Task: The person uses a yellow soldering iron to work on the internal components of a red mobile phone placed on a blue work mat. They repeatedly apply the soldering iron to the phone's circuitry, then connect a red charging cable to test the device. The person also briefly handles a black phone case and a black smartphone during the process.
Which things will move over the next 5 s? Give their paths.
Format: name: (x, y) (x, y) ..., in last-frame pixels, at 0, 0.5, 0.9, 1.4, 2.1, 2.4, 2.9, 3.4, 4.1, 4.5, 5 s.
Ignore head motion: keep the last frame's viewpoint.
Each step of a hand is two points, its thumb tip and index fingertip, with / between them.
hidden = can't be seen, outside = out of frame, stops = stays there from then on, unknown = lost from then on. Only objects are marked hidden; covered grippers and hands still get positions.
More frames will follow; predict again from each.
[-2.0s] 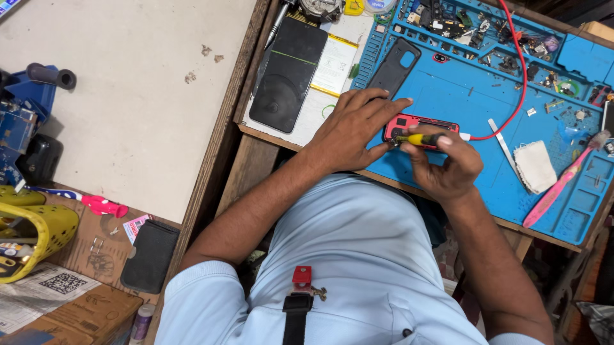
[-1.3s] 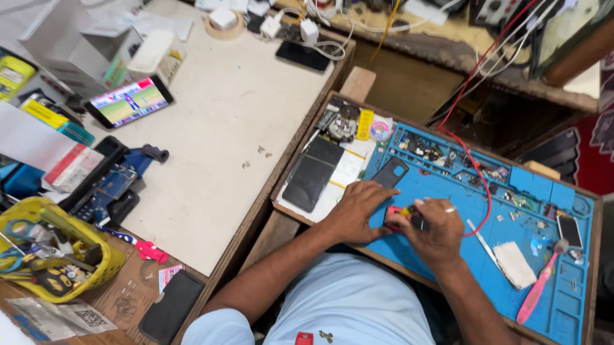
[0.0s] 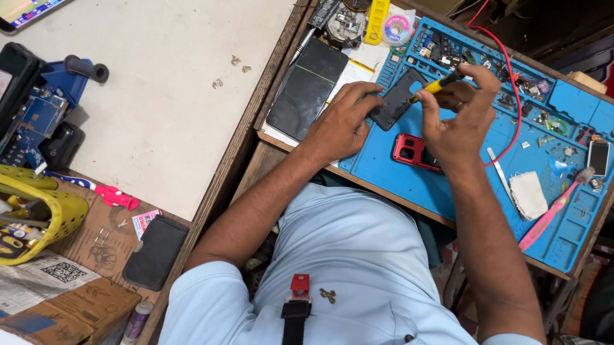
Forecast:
yellow and black screwdriver: (434, 87) (446, 83) (444, 88) (435, 101) (427, 109) (424, 108) (426, 109) (425, 108) (463, 116) (440, 120) (421, 114)
left hand: (359, 120)/(380, 102) (380, 123)/(381, 104) (380, 120)/(381, 109) (380, 122)/(378, 114) (380, 120)/(376, 114) (381, 122)/(377, 113) (380, 122)/(376, 114) (381, 125)/(378, 116) (385, 171)/(383, 145) (384, 171)/(391, 146) (385, 172)/(392, 147)
right hand: (421, 88)/(464, 70) (438, 89)/(485, 72) (436, 94)/(480, 77) (426, 105)/(469, 101) (414, 108)/(458, 110) (413, 110)/(458, 110) (411, 109)/(461, 109) (408, 111)/(460, 108) (447, 121)/(503, 113) (424, 123)/(473, 114) (410, 129)/(446, 109)

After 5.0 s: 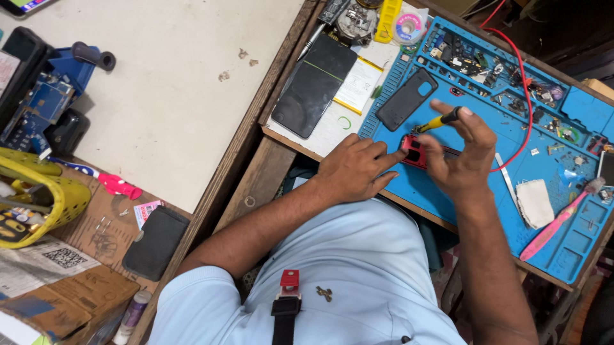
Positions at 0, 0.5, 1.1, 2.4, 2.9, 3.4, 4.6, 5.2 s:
yellow and black screwdriver: (436, 123) (429, 121) (420, 126) (450, 89) (460, 100) (456, 101) (458, 124) (456, 126)
left hand: (394, 179)/(403, 154) (389, 178)/(403, 150) (388, 176)/(403, 148) (391, 173)/(374, 165) (397, 185)/(385, 168) (384, 176)/(376, 171) (399, 140)/(400, 133) (399, 143)/(399, 135)
right hand: (423, 137)/(462, 120) (410, 130)/(449, 122) (411, 127)/(446, 116) (440, 92)/(484, 85) (443, 105)/(490, 98) (440, 102)/(487, 91) (445, 128)/(501, 118) (443, 131)/(497, 116)

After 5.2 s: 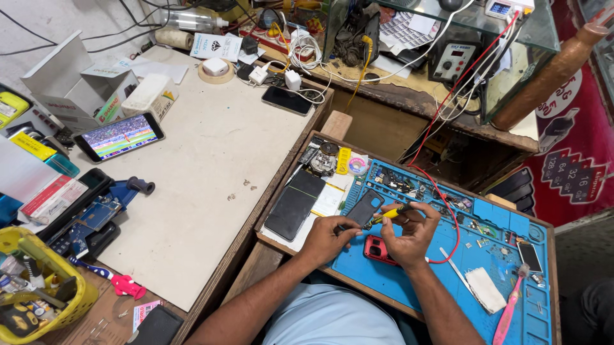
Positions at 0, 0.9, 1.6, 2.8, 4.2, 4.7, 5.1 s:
yellow and black screwdriver: (390, 214) (387, 215) (398, 217) (454, 272) (440, 256) (435, 257) (447, 255)
red keypad phone: (383, 251) (383, 251) (387, 247) (393, 261) stops
left hand: (359, 232)/(359, 228) (361, 236)/(356, 232) (374, 237)/(371, 223) (379, 264)/(381, 243) (376, 263)/(379, 248) stops
right hand: (384, 219)/(410, 204) (380, 221)/(403, 206) (392, 220)/(418, 204) (445, 274)/(477, 274) (431, 263)/(456, 252) (427, 267)/(452, 254) (433, 267)/(462, 254)

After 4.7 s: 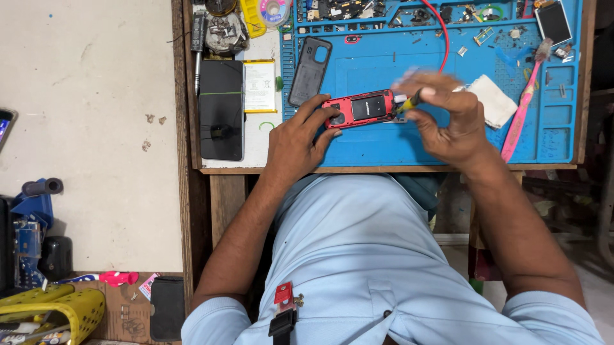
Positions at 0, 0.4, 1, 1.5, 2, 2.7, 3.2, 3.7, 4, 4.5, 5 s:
yellow and black screwdriver: (409, 103) (426, 91) (421, 94) (429, 86) (425, 79) (415, 87) (404, 61) (400, 75) (427, 67) (433, 76) (435, 79)
red keypad phone: (359, 109) (359, 109) (362, 105) (355, 104) (342, 105) (353, 84) (362, 47) (352, 50) (379, 54) (393, 58) (393, 61)
left hand: (341, 133)/(336, 114) (342, 133)/(335, 112) (342, 131)/(338, 111) (335, 130)/(330, 109) (321, 128)/(319, 105) (333, 96)/(328, 62) (356, 76)/(358, 60) (343, 66)/(351, 51) (367, 78)/(371, 63) (383, 96)/(386, 64) (384, 98)/(387, 70)
right hand: (401, 118)/(431, 92) (411, 114)/(448, 83) (405, 104)/(445, 78) (419, 94)/(458, 74) (423, 91)/(442, 63) (391, 87)/(394, 81) (389, 61)/(389, 71) (385, 79)/(386, 71) (405, 72)/(403, 63) (409, 77)/(410, 70) (411, 80)/(410, 72)

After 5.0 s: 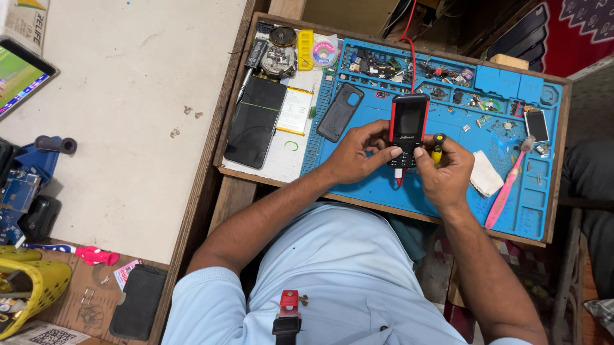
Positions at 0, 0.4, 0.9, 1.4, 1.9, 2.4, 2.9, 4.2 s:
yellow and black screwdriver: (437, 151) (437, 152) (435, 154) (437, 153) (436, 158) (418, 155) (417, 156) (412, 152)
red keypad phone: (408, 130) (405, 131) (402, 134) (402, 134) (396, 133) (390, 149) (386, 147) (383, 146)
left hand: (398, 153)/(404, 134) (397, 153)/(402, 136) (396, 157)/(398, 142) (396, 156)/(398, 139) (392, 153)/(397, 132) (390, 165)/(391, 141) (377, 165)/(378, 143) (373, 162)/(377, 137)
right hand: (419, 148)/(419, 142) (419, 147)/(419, 140) (418, 149)/(417, 144) (419, 147)/(418, 143) (408, 156)/(419, 143) (414, 163)/(417, 147) (399, 162)/(400, 138) (397, 155)/(398, 140)

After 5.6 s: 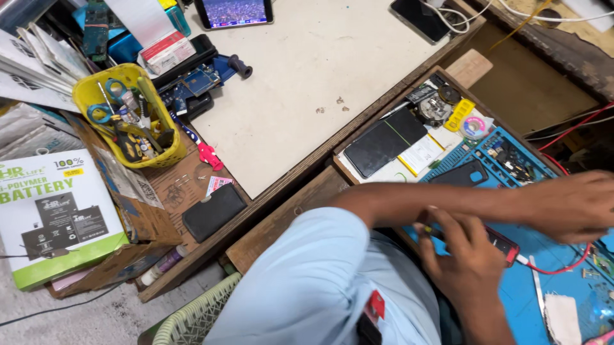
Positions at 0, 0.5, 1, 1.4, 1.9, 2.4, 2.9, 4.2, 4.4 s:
yellow and black screwdriver: (428, 231) (465, 295) (465, 311) (565, 191) (594, 246) (548, 208) (512, 201) (561, 207) (555, 210)
right hand: (423, 231)/(433, 212) (450, 254)/(458, 247) (446, 286)/(459, 269) (546, 199)/(563, 180) (569, 240)/(613, 235) (528, 207)/(588, 212) (491, 202)/(541, 197) (538, 212)/(601, 208) (528, 206)/(596, 206)

